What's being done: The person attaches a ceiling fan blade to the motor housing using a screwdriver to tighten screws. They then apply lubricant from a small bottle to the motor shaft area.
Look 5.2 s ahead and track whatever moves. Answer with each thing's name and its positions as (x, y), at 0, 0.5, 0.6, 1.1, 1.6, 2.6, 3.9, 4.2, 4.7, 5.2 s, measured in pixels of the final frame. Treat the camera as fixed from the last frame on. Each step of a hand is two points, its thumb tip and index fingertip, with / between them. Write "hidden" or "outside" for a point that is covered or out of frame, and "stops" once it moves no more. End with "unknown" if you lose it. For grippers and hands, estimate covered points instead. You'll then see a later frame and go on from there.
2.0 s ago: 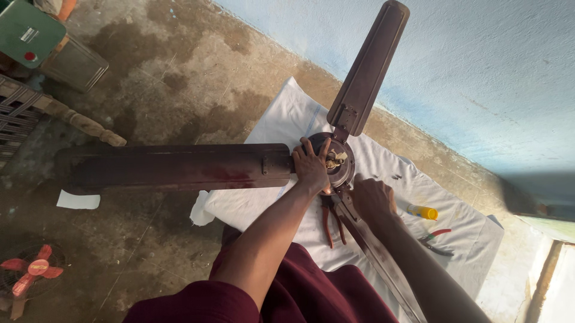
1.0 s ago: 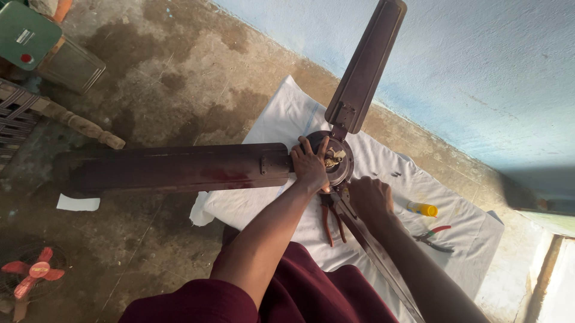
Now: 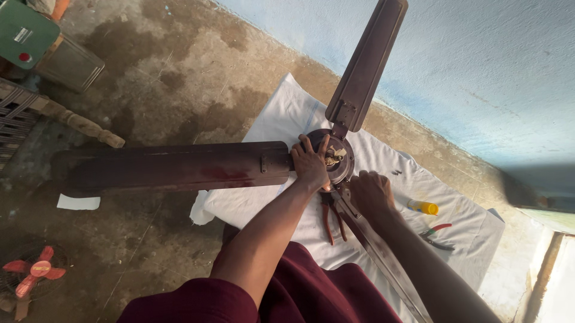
right hand: (356, 189)/(356, 188) (361, 197)/(362, 197) (358, 195)/(358, 195) (357, 196)/(352, 188) (363, 192)/(347, 186) (351, 194)/(348, 192) (356, 193)/(351, 193) (348, 194)/(345, 190) (352, 200)/(341, 191) (354, 197)/(339, 190)

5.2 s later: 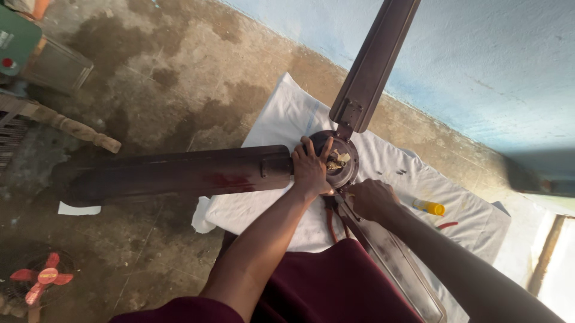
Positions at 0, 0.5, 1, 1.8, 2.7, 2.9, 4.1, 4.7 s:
green-handled screwdriver: (351, 195) (351, 196) (354, 189) (351, 189) (350, 198) (350, 196) (390, 214) (392, 179)
left hand: (330, 193)/(329, 135) (330, 190)/(328, 133) (331, 193)/(329, 135) (333, 185)/(330, 133) (330, 186)/(330, 134) (330, 186)/(330, 134) (324, 182)/(319, 140) (349, 181)/(341, 128)
right hand: (359, 199)/(344, 191) (351, 204)/(345, 197) (353, 193)/(349, 193) (353, 198)/(347, 191) (358, 205)/(350, 191) (359, 206)/(350, 191) (369, 230)/(391, 218) (393, 181)/(389, 174)

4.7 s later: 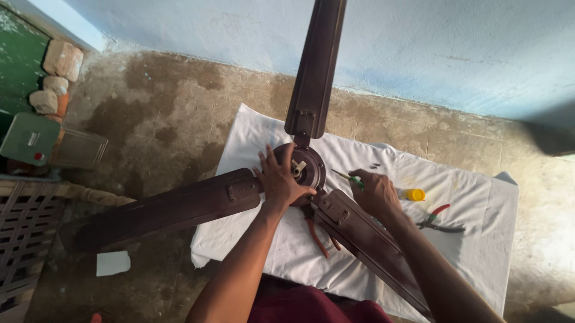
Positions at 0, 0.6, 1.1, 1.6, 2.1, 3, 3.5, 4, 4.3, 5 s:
green-handled screwdriver: (354, 179) (337, 162) (332, 162) (328, 164) stops
right hand: (354, 182)/(351, 175) (334, 162)/(336, 161) (330, 160)/(336, 162) (326, 162)/(336, 166) (328, 164)/(337, 169) (330, 163)/(341, 171) (330, 163)/(340, 172) (331, 162)/(339, 169) (331, 162)/(341, 169) (326, 165)/(337, 168)

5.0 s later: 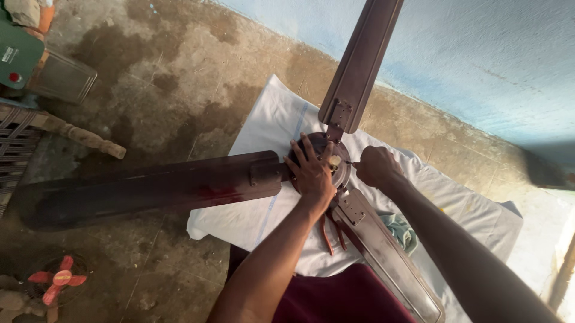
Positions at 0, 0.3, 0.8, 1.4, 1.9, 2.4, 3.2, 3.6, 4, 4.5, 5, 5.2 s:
green-handled screwdriver: (358, 164) (358, 164) (363, 164) (368, 167) (364, 170) (367, 172) (356, 172) (365, 177) (358, 175) stops
left hand: (333, 190)/(330, 141) (330, 188)/(330, 143) (326, 177)/(330, 143) (327, 180)/(330, 142) (331, 172)/(333, 143) (326, 177)/(330, 149) (325, 183)/(331, 148) (324, 187)/(333, 149) (323, 189)/(332, 148) (325, 190)/(334, 149) (329, 198)/(335, 146) (328, 196)/(336, 145)
right hand: (357, 164)/(367, 169) (362, 165)/(365, 167) (362, 164)/(366, 167) (366, 170)/(365, 168) (359, 177)/(367, 172) (365, 168)/(369, 177) (371, 179)/(362, 176) (373, 179)/(373, 186) (370, 184)/(359, 175) (360, 171)/(366, 174) (365, 170)/(370, 174) (354, 173)/(361, 161)

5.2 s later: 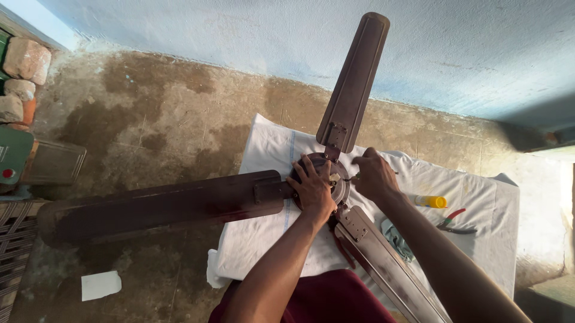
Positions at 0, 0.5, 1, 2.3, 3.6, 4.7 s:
green-handled screwdriver: (358, 179) (361, 181) (361, 177) (359, 179) (374, 179) (377, 180)
right hand: (352, 180)/(354, 167) (359, 174)/(364, 178) (363, 182)/(358, 167) (360, 175)/(367, 180) (370, 182)/(376, 182) (345, 180)/(342, 180)

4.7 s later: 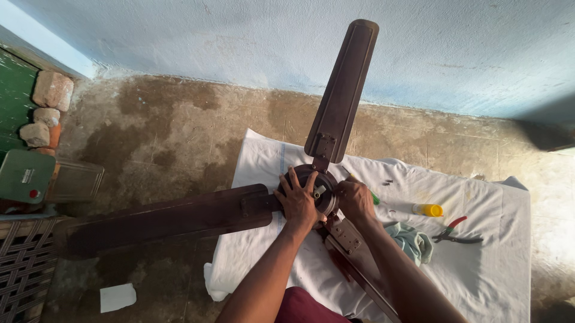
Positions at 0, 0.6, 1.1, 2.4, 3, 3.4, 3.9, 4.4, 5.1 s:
small cream connector with wires: (320, 190) (320, 190) (320, 190) (320, 190) (318, 196) (315, 194) (333, 202) (369, 209) (385, 208)
left hand: (326, 219)/(315, 171) (325, 222)/(314, 172) (324, 222)/(314, 173) (326, 220)/(314, 172) (320, 208)/(308, 196) (310, 202)/(308, 194) (326, 206)/(324, 196) (352, 210)/(355, 198) (378, 215)/(370, 203)
right hand: (338, 190)/(335, 190) (337, 189)/(336, 187) (334, 195)/(333, 186) (365, 189)/(370, 189) (343, 195)/(339, 184) (326, 194)/(325, 185) (347, 208)/(343, 183) (373, 222)/(372, 202) (404, 211)/(420, 200)

